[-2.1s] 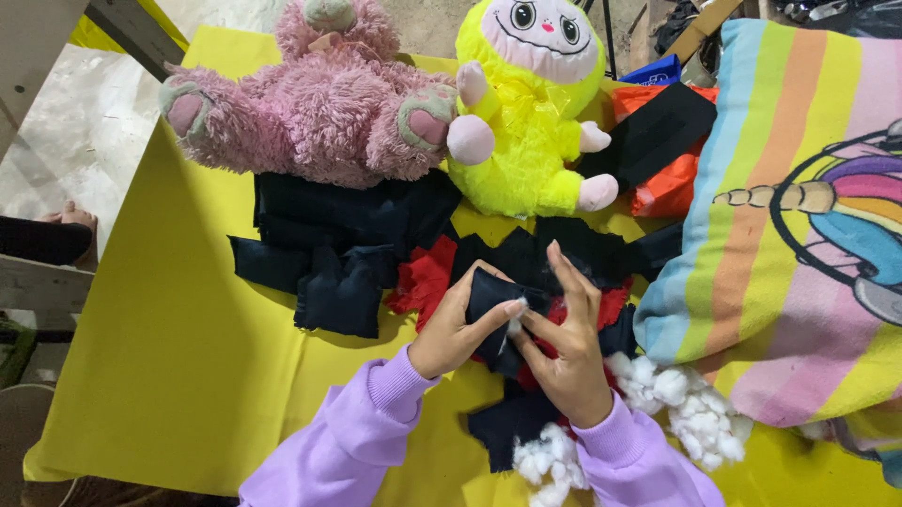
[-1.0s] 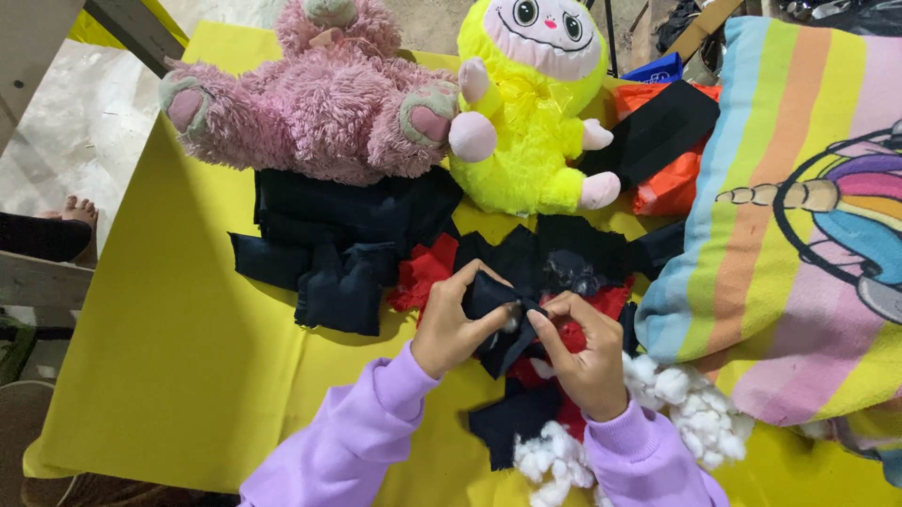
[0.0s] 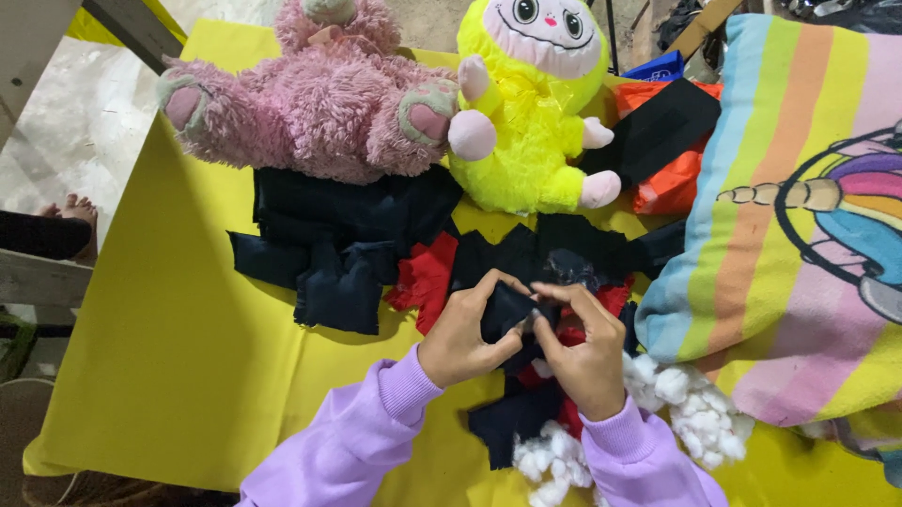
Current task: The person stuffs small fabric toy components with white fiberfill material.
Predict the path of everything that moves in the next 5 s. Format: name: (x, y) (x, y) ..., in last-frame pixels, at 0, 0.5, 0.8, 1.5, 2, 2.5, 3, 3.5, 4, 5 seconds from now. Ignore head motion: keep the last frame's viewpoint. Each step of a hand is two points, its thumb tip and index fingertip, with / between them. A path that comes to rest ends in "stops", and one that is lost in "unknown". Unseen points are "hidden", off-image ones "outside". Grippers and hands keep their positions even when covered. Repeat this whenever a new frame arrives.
small dark navy fabric toy piece: (510, 318) (521, 323) (515, 315) (500, 290) (504, 293) (478, 278) stops
small white fiberfill tuft: (543, 368) (543, 368) (543, 368) hidden hidden (544, 364) (548, 304) (533, 313) (534, 322) (525, 323)
left hand: (521, 332)/(530, 291) (523, 323)/(524, 302) (524, 312)/(519, 287) (502, 279)/(511, 256) (507, 285)/(516, 262) (471, 262)/(476, 234) (488, 287)/(507, 287) (522, 318)/(517, 313) stops
right hand: (531, 310)/(532, 287) (554, 303)/(547, 285) (550, 295)/(553, 303) (508, 322)/(519, 277) (505, 325)/(520, 267) (536, 379)/(538, 354) (549, 314)/(549, 289) (545, 318)/(559, 281) (540, 316)/(545, 325) (536, 321)/(537, 326)

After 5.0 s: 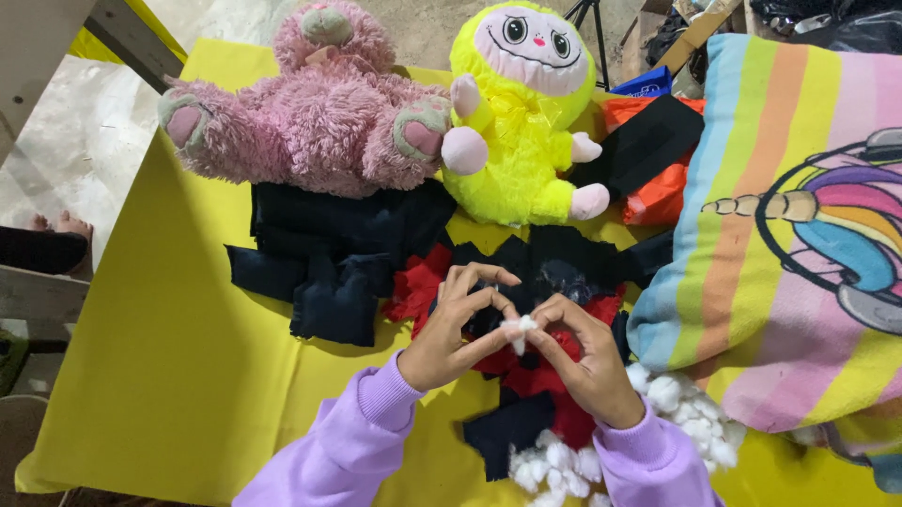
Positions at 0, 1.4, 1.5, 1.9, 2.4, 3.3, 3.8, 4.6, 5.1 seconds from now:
small white fiberfill tuft: (520, 331) (524, 343) (522, 345) (522, 339) (525, 324) (518, 308) (505, 291) (522, 305) (528, 317)
left hand: (517, 329)/(515, 324) (515, 333)/(515, 332) (513, 335)/(513, 336) (504, 323)/(506, 338) (523, 338)/(511, 336) (513, 321)/(501, 323) (498, 306)/(494, 304) (525, 330)/(503, 332) (521, 332)/(511, 335)
right hand: (532, 329)/(533, 334) (533, 334)/(531, 340) (534, 333)/(533, 342) (545, 328)/(543, 336) (535, 323)/(534, 331) (550, 314)/(534, 322) (562, 301)/(553, 294) (534, 329)/(536, 336) (548, 321)/(550, 327)

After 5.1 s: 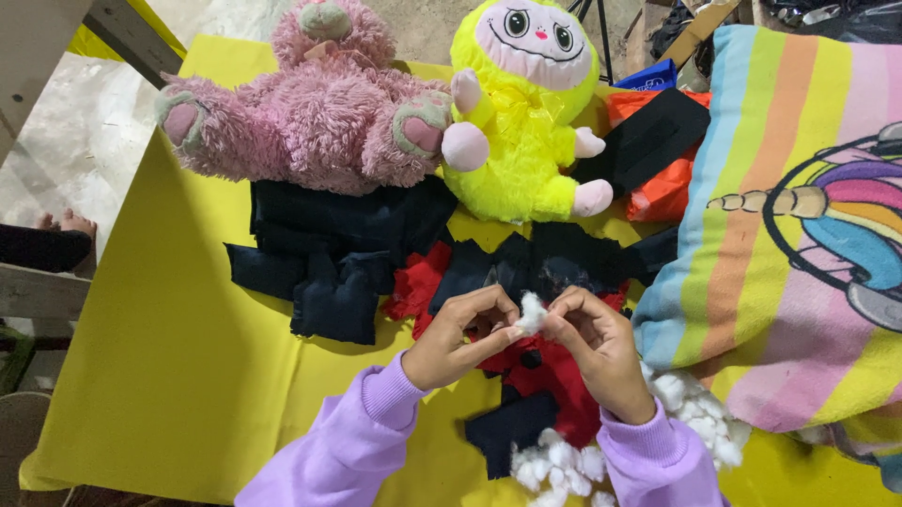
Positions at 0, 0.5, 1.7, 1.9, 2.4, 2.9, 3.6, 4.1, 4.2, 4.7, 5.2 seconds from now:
small dark navy fabric toy piece: (474, 272) (474, 272) (474, 272) (474, 272) (485, 288) (495, 296) (491, 299) (493, 297) (495, 297) (489, 296) (465, 277)
small white fiberfill tuft: (530, 314) (529, 321) (529, 338) (526, 336) (552, 297) (514, 320) (503, 321) (505, 321) (508, 323) hidden hidden
loose white fiberfill clump: (555, 468) (555, 468) (555, 468) (555, 468) (555, 468) (555, 468) (555, 468) (555, 468) (555, 468) (555, 468) (564, 449)
left hand: (523, 330)/(513, 332) (514, 314)/(517, 321) (522, 331)/(518, 329) (516, 321)/(513, 325) (495, 301)/(466, 253) (503, 295)/(505, 296) (506, 303)/(506, 280) (506, 305)/(506, 280) (506, 305)/(507, 280) (520, 311)/(502, 268) (565, 411)/(555, 404)
right hand: (550, 319)/(553, 324) (550, 316)/(543, 305) (530, 331)/(534, 328) (537, 326)/(536, 328) (563, 298)/(570, 298) (527, 330)/(505, 330) (483, 355)/(506, 329) (496, 343)/(510, 323) (507, 330)/(510, 308) (560, 300)/(559, 300) (584, 291)/(576, 300)

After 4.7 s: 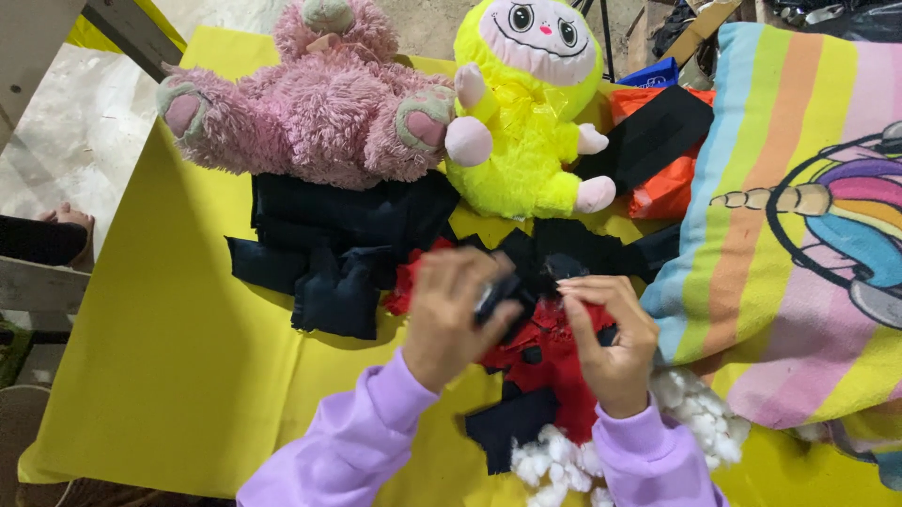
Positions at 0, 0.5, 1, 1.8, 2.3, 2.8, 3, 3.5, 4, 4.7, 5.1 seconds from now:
small dark navy fabric toy piece: (493, 292) (469, 271) stops
small white fiberfill tuft: hidden (549, 419) (531, 331) (518, 307) (539, 315) (527, 321) (533, 313) (532, 313) (531, 309) (533, 322) (546, 320)
loose white fiberfill clump: (555, 463) (565, 445) (556, 398) (566, 400) stops
left hand: (522, 307)/(505, 264) (565, 408)/(555, 401) (525, 324)/(526, 320) (508, 297)/(508, 310) (531, 324)/(531, 303) (522, 317)/(519, 316) (523, 316)/(516, 318) (522, 316)/(517, 320) (519, 318)/(516, 315) (523, 324)/(523, 322) (523, 320)/(523, 320)
right hand: (562, 297)/(561, 297) (586, 288)/(579, 297) (531, 339)/(533, 319) (531, 331)/(534, 310) (550, 318)/(539, 323) (524, 326)/(527, 316) (564, 301)/(567, 303) (531, 320)/(536, 316) (578, 283)/(583, 290) (538, 323)/(543, 321) (536, 325)/(537, 322)

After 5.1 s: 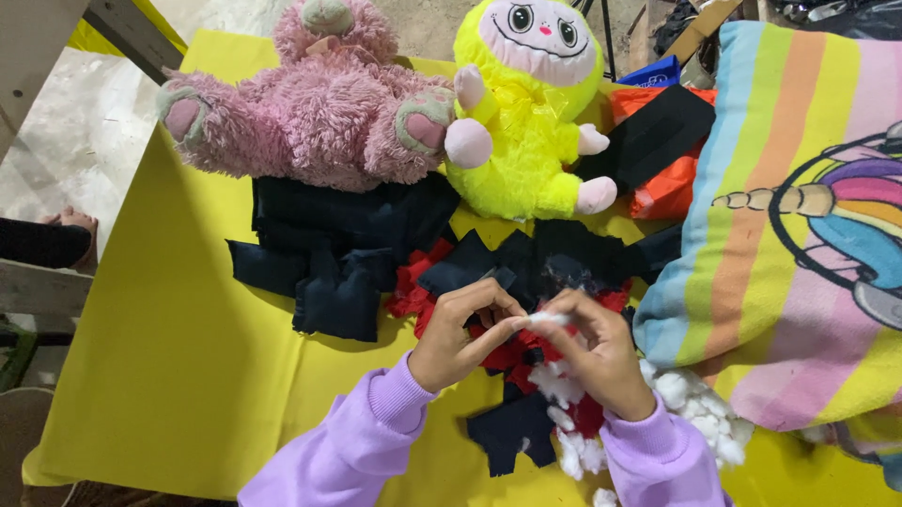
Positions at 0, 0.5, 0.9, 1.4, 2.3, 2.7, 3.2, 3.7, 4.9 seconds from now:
small dark navy fabric toy piece: (471, 270) (471, 270) (471, 270) (471, 270) (471, 270) (477, 281) (501, 300) (506, 314) (524, 309)
small white fiberfill tuft: (547, 320) (552, 309) (534, 317) (524, 314) (543, 320) (551, 303) (507, 339) (514, 345) hidden
left hand: (524, 321)/(524, 320) (523, 328)/(521, 322) (523, 322)/(518, 317) (520, 324)/(515, 317) (526, 329)/(516, 328) (477, 277)/(452, 240) (506, 294)/(497, 291) (518, 312)/(508, 305) (527, 328)/(537, 297)
right hand: (537, 325)/(538, 322) (557, 312)/(562, 293) (545, 325)/(553, 294) (553, 318)/(567, 300) (543, 321)/(543, 306) (555, 309)/(555, 297) (512, 338)/(506, 336) (504, 349)/(530, 305) (541, 317)/(543, 297)

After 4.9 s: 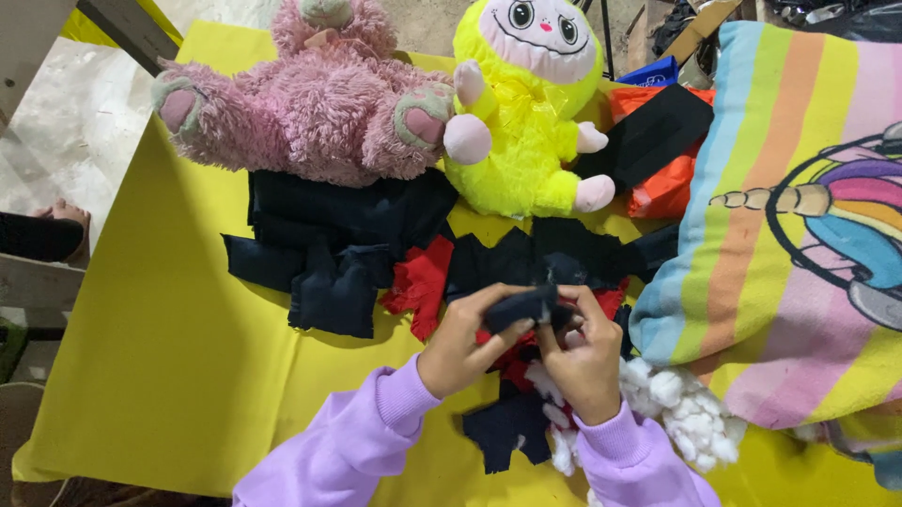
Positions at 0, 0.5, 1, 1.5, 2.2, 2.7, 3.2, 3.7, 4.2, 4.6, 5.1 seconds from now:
small dark navy fabric toy piece: (524, 308) (497, 294) (507, 298) (510, 300) (512, 306) (489, 293) stops
small white fiberfill tuft: hidden hidden hidden hidden hidden (546, 376) (546, 376) (549, 375) (537, 316) stops
left hand: (527, 327)/(537, 296) (517, 317)/(495, 257) (504, 295)/(480, 257) (506, 291)/(505, 289) (513, 300)/(512, 297) (513, 298)/(497, 252) (533, 368)/(533, 355) (556, 399)/(544, 389) (527, 323)/(515, 326) (524, 314)/(517, 316) (521, 318)/(515, 317)
right hand: (540, 316)/(543, 296) (532, 322)/(546, 294) (543, 306)/(559, 284) (531, 324)/(534, 323) (532, 318)/(533, 324) (597, 294)/(579, 305) (596, 296)/(579, 309) (589, 298)/(572, 308) (547, 316)/(550, 320) (558, 310)/(561, 321) (546, 317)/(546, 318)

